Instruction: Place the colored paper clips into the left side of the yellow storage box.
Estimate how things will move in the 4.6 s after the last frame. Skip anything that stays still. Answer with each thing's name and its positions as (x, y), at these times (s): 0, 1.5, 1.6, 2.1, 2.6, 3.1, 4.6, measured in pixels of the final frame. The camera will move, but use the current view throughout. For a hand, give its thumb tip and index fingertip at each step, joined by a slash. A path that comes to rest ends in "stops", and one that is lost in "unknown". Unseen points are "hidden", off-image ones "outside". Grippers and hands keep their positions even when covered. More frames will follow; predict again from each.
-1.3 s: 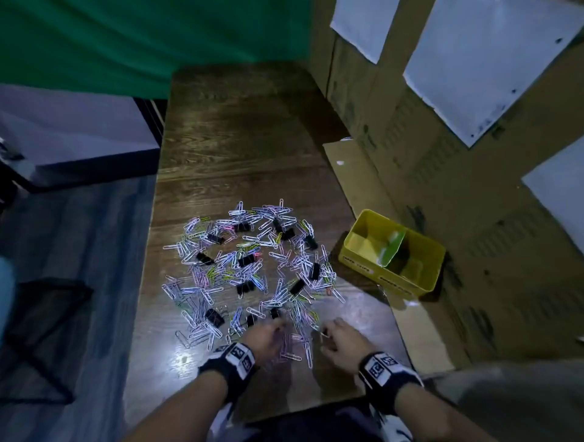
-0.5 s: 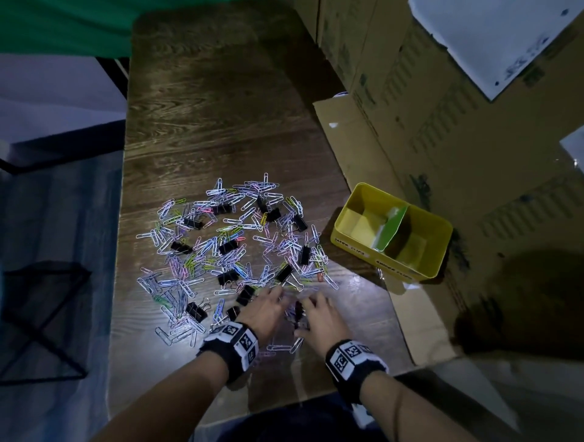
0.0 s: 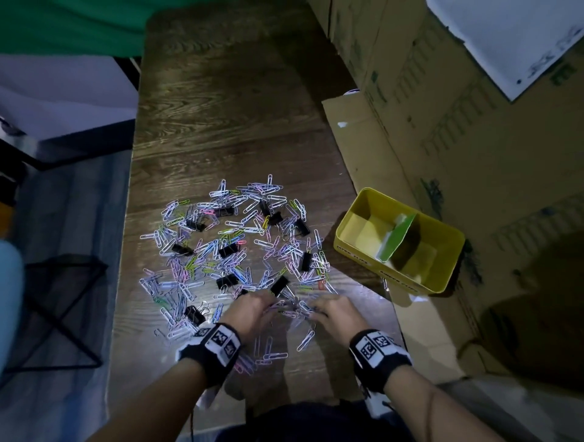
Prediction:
black binder clip: (306, 262) (307, 264) (305, 264) (313, 269) (335, 279) (356, 290) (356, 290)
black binder clip: (279, 285) (282, 281) (279, 278) (246, 250) stops
bunch of colored paper clips: (297, 307) (358, 237) (358, 237) (358, 237) (358, 237) (358, 237) hidden
bunch of colored paper clips: hidden hidden hidden hidden (313, 286) (303, 283) (366, 219)
left hand: (277, 307)/(281, 301) (284, 291)/(288, 276) (282, 284)/(287, 274) (290, 252)/(307, 239) (298, 279)/(312, 265) (298, 285)/(301, 273) (342, 219)/(356, 212)
right hand: (310, 310)/(307, 300) (312, 272)/(304, 257) (309, 275)/(301, 256) (311, 274)/(311, 261) (337, 307)/(340, 290) (317, 292)/(312, 281) (374, 217)/(374, 217)

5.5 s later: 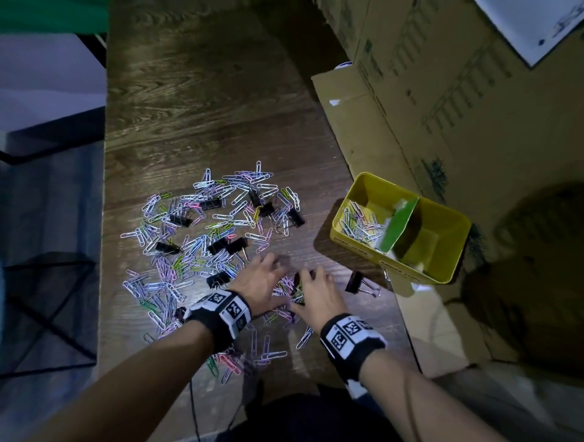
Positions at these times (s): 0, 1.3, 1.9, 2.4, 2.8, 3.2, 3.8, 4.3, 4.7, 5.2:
black binder clip: (228, 324) (228, 324) (228, 324) (224, 323) (219, 323) (198, 318) stops
bunch of colored paper clips: (287, 290) (352, 227) (381, 196) (369, 213) (359, 224) (359, 224) (359, 224) hidden hidden hidden
bunch of pink and white paper clips: hidden hidden hidden (292, 302) (289, 312) (284, 311) (281, 298) (353, 235) (380, 199) (354, 214)
left hand: (291, 297)/(289, 265) (331, 188)/(334, 180) (343, 206)/(358, 206) (287, 288)/(293, 278) (287, 339)/(287, 295) (280, 317)/(289, 304) (269, 302)/(273, 292) (348, 210)/(347, 204) (357, 209)/(361, 202) (230, 319)/(225, 327)
right hand: (290, 304)/(303, 275) (365, 251)/(371, 232) (386, 196)/(394, 184) (329, 238)/(326, 225) (304, 327)/(296, 311) (293, 319)/(290, 302) (294, 306)/(295, 296) (351, 259)/(355, 248) (379, 208)/(386, 198) (354, 218)/(357, 205)

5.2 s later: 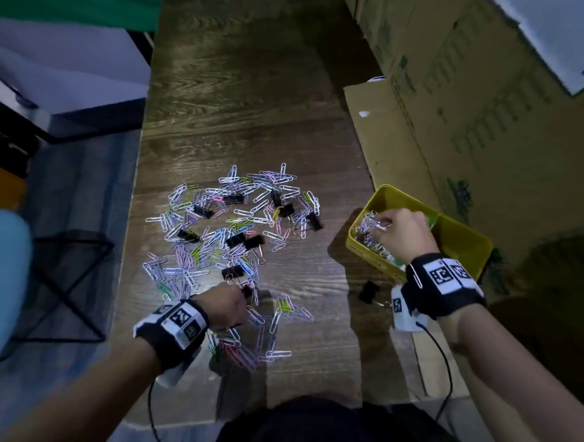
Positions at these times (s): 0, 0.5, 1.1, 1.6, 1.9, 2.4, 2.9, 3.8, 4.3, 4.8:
black binder clip: (197, 309) (197, 309) (197, 309) (197, 309) (197, 309) (197, 309) hidden hidden (202, 306) (207, 279)
black binder clip: (246, 292) (260, 253) stops
black binder clip: (222, 299) (222, 299) (222, 299) (222, 299) (244, 284) (266, 261) stops
bunch of colored paper clips: (288, 308) (283, 309) (259, 326) (268, 328) (270, 325) (275, 320) (273, 303) (381, 219) (380, 234) hidden
left hand: (240, 313)/(234, 319) (255, 280)/(260, 277) (260, 333)/(251, 307) (256, 345)/(258, 308) (260, 336)/(270, 309) (264, 331)/(270, 322) (245, 297)/(252, 292) (351, 223)/(365, 219) (208, 315)/(215, 298) (197, 285)/(197, 285)
right hand: (372, 228)/(376, 216) (288, 316)/(291, 283) (267, 356)/(271, 289) (269, 363)/(278, 287) (271, 344)/(271, 295) (286, 321)/(281, 310) (294, 309)/(291, 296) (389, 223)/(395, 213) (315, 251)/(315, 235) (261, 298)/(252, 262)

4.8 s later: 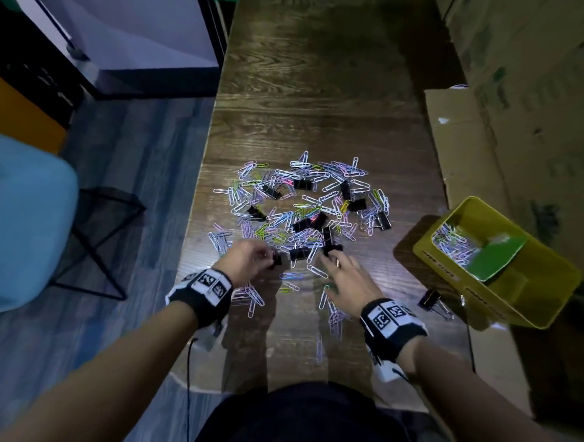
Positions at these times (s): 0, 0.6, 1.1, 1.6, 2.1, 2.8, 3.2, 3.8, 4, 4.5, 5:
yellow storage box: (496, 262) (496, 262) (496, 262) (496, 262) (496, 262) (496, 262) (466, 252) (455, 261) stops
black binder clip: (276, 259) (282, 229) stops
bunch of white and green paper clips: hidden hidden (297, 299) (305, 305) (310, 283) (459, 232) (416, 249) (416, 249) hidden hidden hidden
left hand: (270, 263)/(269, 262) (261, 305)/(258, 279) (273, 327)/(281, 281) (298, 311)/(309, 300) (310, 292)/(314, 278) (476, 250)/(466, 254) (425, 270)/(440, 272) (248, 258)/(236, 241) (278, 287)/(276, 264) (293, 303)/(294, 272) (285, 286)/(289, 280)
right hand: (326, 286)/(321, 250) (314, 336)/(319, 290) (303, 346)/(332, 279) (315, 315)/(305, 295) (346, 301)/(347, 289) (502, 218)/(508, 208) (432, 230)/(429, 221) (305, 353)/(305, 344) (294, 325)/(292, 320) (295, 306)/(306, 273) (312, 300)/(314, 295)

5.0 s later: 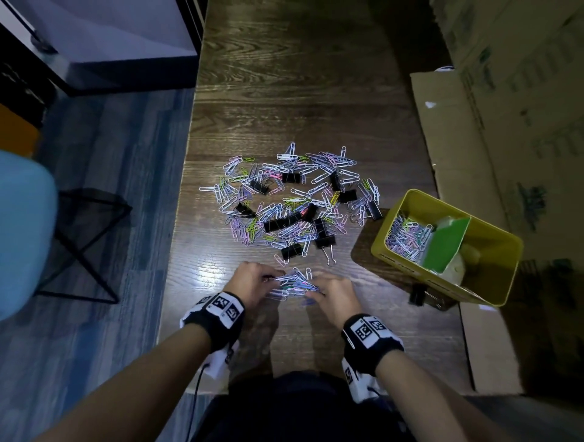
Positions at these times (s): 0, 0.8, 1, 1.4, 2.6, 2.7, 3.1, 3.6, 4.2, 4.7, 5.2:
bunch of blue and white paper clips: (295, 284) (437, 231) (469, 216) (419, 218) (409, 237) hidden hidden hidden hidden hidden hidden
bunch of blue and purple paper clips: hidden hidden hidden hidden (285, 289) (291, 296) (289, 297) (303, 288) (393, 249) (463, 215) (412, 236)
left hand: (279, 282)/(282, 276) (418, 229)/(417, 224) (417, 237)/(423, 236) (371, 223)/(380, 223) (281, 307)/(281, 274) (283, 305)/(289, 272) (284, 303)/(288, 284) (277, 286)/(289, 272) (304, 269)/(298, 270) (421, 237)/(420, 231) (320, 225)/(327, 226)
right hand: (306, 295)/(308, 289) (448, 252)/(461, 237) (461, 228)/(474, 216) (421, 224)/(425, 215) (297, 312)/(292, 276) (303, 301)/(291, 280) (312, 299)/(304, 296) (308, 291)/(308, 281) (385, 261)/(388, 245) (450, 222)/(461, 206) (414, 211)/(412, 197)

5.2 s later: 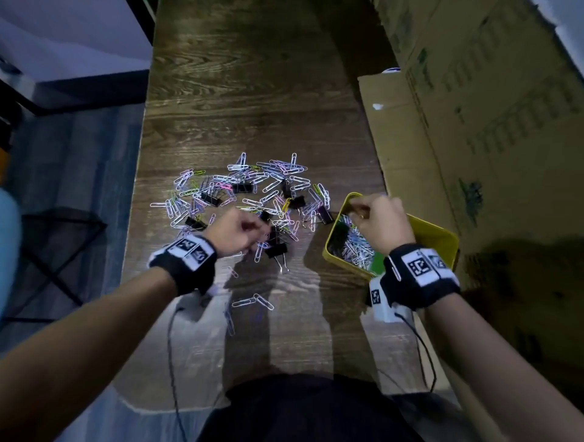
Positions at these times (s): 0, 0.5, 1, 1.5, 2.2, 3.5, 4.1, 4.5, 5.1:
few white and purple paper clips: (248, 303) (248, 303) (248, 303) (217, 285) (228, 316) (186, 316) (189, 315) (198, 304) (195, 306)
left hand: (262, 234)/(269, 236) (224, 310)/(236, 287) (240, 297)/(245, 291) (213, 296)/(214, 281) (225, 324)/(231, 300) (188, 323)/(194, 310) (191, 325)/(194, 314) (193, 314)/(198, 306) (191, 318)/(195, 308)
right hand: (352, 215)/(350, 200) (259, 325)/(255, 286) (259, 312)/(262, 304) (276, 309)/(264, 299) (264, 311)/(258, 301) (224, 319)/(226, 313) (221, 320)/(220, 321) (219, 312)/(212, 313) (219, 307)/(213, 309)

